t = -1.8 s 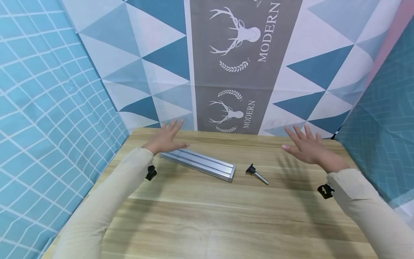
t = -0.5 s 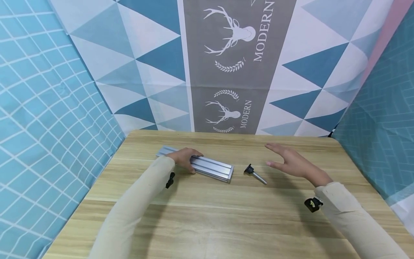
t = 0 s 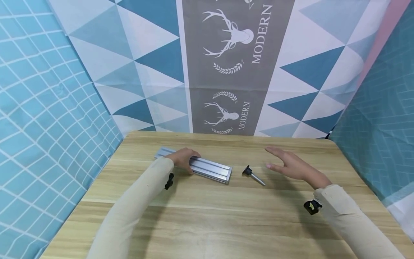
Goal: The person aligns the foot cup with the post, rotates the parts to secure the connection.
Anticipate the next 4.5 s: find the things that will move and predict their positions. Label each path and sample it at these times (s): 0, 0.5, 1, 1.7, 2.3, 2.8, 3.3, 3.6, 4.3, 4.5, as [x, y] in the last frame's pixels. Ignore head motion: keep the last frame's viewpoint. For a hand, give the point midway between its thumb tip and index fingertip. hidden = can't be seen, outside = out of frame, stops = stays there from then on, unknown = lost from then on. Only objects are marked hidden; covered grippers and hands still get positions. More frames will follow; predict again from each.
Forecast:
silver aluminum post: [193, 164] [190, 163] [190, 150] [206, 140] [212, 148] [214, 151] [212, 154] [212, 154] [218, 153] [218, 153]
left hand: [193, 167] [189, 165] [190, 151] [203, 143] [210, 152] [212, 155] stops

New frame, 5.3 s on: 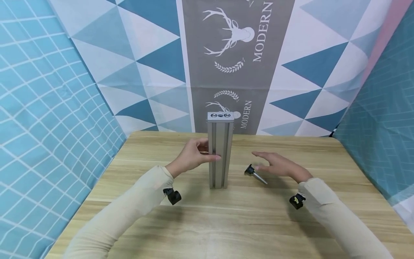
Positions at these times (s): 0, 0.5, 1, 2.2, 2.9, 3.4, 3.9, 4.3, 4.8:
black foot cup with threaded stem: [255, 173] [253, 173] [252, 172] [265, 133] [261, 100] [241, 94] [232, 96] [232, 97] [236, 94]
right hand: [251, 161] [241, 170] [242, 174] [259, 129] [260, 92] [240, 85] [228, 86] [226, 86] [232, 81]

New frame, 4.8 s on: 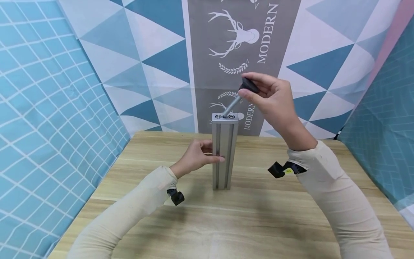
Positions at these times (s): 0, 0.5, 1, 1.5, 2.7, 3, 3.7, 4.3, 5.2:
black foot cup with threaded stem: [241, 95] [234, 95] [228, 95] stops
right hand: [237, 83] [226, 85] [219, 87] [214, 89] [216, 84] [219, 82] stops

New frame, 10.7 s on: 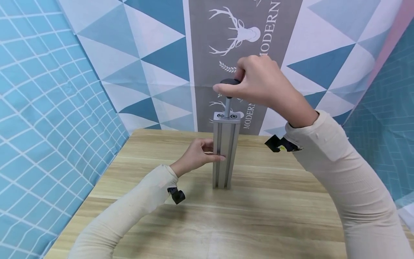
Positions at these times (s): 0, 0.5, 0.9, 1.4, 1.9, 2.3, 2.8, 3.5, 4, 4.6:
right hand: [226, 88] [226, 88] [223, 87] [225, 84] [217, 83] [221, 89] [226, 85] [226, 85] [223, 86] [222, 86]

